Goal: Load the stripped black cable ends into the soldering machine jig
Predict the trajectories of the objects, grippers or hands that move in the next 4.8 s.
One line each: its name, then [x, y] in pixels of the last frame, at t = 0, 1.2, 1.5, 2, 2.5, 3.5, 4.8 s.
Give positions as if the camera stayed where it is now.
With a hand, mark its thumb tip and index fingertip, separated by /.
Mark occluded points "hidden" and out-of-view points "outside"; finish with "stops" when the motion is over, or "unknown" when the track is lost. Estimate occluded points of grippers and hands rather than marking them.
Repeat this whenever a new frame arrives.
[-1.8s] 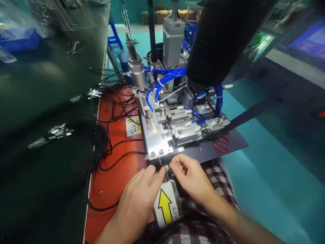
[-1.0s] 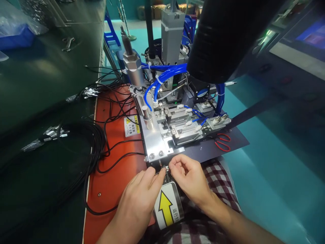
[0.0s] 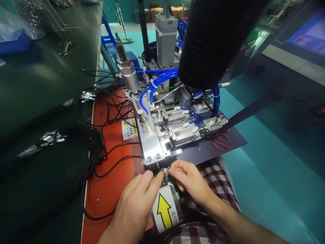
black cable with stripped end: [96, 218] [101, 213] [101, 214] [98, 217] [95, 219] [99, 203] [117, 175]
left hand: [151, 186]/[163, 173] [153, 187]/[165, 172] [153, 187]/[165, 172] [153, 186]/[165, 172] [140, 205]/[147, 178] [132, 204]/[137, 180] [91, 239]/[111, 218]
right hand: [169, 167]/[173, 175] [167, 164]/[170, 172] [167, 165]/[170, 171] [167, 165]/[171, 171] [167, 167]/[172, 172] [188, 174]/[187, 182] unknown

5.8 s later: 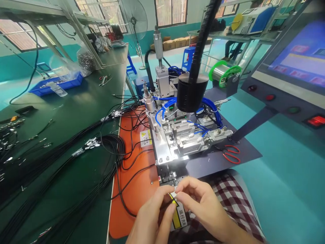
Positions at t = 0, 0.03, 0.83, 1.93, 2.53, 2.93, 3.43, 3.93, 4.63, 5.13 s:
black cable with stripped end: [123, 202] [124, 202] [124, 200] [126, 197] stops
left hand: [173, 203]/[176, 190] [173, 201]/[177, 190] [179, 188]/[176, 194] [178, 189]/[177, 196] [177, 188]/[174, 197] [181, 191]/[177, 199] [177, 187]/[173, 196] stops
right hand: [177, 192]/[178, 194] [178, 190]/[179, 191] [178, 185]/[180, 191] [177, 191]/[183, 201] [176, 184]/[181, 194] [176, 183]/[181, 193] [172, 187]/[178, 193] [174, 187]/[178, 196] stops

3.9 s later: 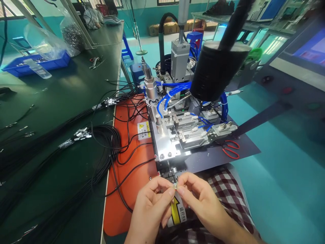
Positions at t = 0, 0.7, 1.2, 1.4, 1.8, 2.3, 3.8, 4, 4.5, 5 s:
black cable with stripped end: [120, 197] [121, 197] [121, 198] [120, 197] [120, 197] [121, 197] [123, 188] stops
left hand: [176, 185]/[174, 193] [176, 186]/[173, 193] [177, 186]/[173, 193] [175, 186]/[173, 194] [177, 185]/[173, 194] [176, 190]/[175, 198] [161, 179]/[174, 170] stops
right hand: [175, 186]/[179, 194] [175, 188]/[179, 191] [176, 188]/[179, 193] [177, 190]/[179, 195] [178, 182]/[180, 189] [181, 189]/[182, 198] [176, 165]/[180, 172] [176, 164]/[180, 171] [177, 166]/[180, 171] [180, 166]/[181, 172]

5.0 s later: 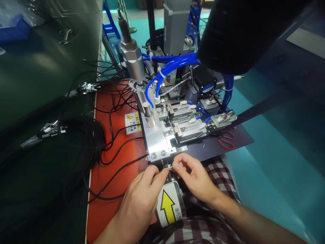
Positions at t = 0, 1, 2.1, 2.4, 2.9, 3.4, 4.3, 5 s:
right hand: [174, 164]/[176, 170] [174, 164]/[176, 171] [173, 162]/[173, 168] [173, 164]/[174, 170] [173, 162]/[172, 169] [168, 163]/[171, 169] [172, 161]/[175, 171] [174, 170]/[175, 178]

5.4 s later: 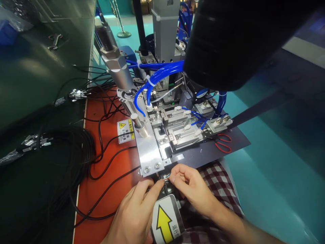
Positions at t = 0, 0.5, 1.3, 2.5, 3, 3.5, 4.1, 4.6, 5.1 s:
black cable with stripped end: [94, 218] [95, 217] [96, 219] [93, 228] [90, 231] [95, 215] [98, 218] [102, 214] [97, 228]
left hand: [146, 200]/[162, 182] [141, 204]/[156, 185] [151, 196]/[163, 183] [149, 203]/[161, 184] [127, 225]/[131, 199] [132, 223]/[133, 197] [159, 203]/[163, 182] [159, 201]/[163, 182] [151, 217]/[159, 186]
right hand: [170, 174]/[174, 182] [166, 170]/[170, 179] [167, 168]/[172, 182] [175, 163]/[173, 178] [173, 167]/[172, 183] [169, 170]/[172, 181] stops

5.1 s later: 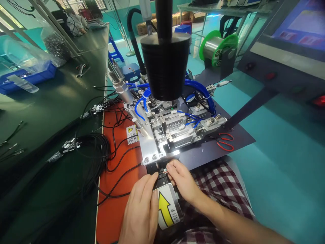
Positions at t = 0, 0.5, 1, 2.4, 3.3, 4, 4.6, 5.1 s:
black cable with stripped end: [113, 197] [111, 191] [113, 192] [128, 167] stops
black cable with stripped end: hidden hidden hidden [80, 196] [99, 204] [105, 221] [107, 213] [107, 214]
left hand: [151, 197]/[158, 174] [133, 210]/[135, 187] [130, 209]/[134, 187] [89, 216]/[102, 208] [126, 236]/[137, 228] [169, 209]/[175, 195] [163, 201]/[165, 177] [174, 206]/[172, 214]
right hand: [167, 163]/[170, 174] [170, 163]/[171, 173] [188, 166]/[185, 176] [203, 177]/[204, 191] unknown

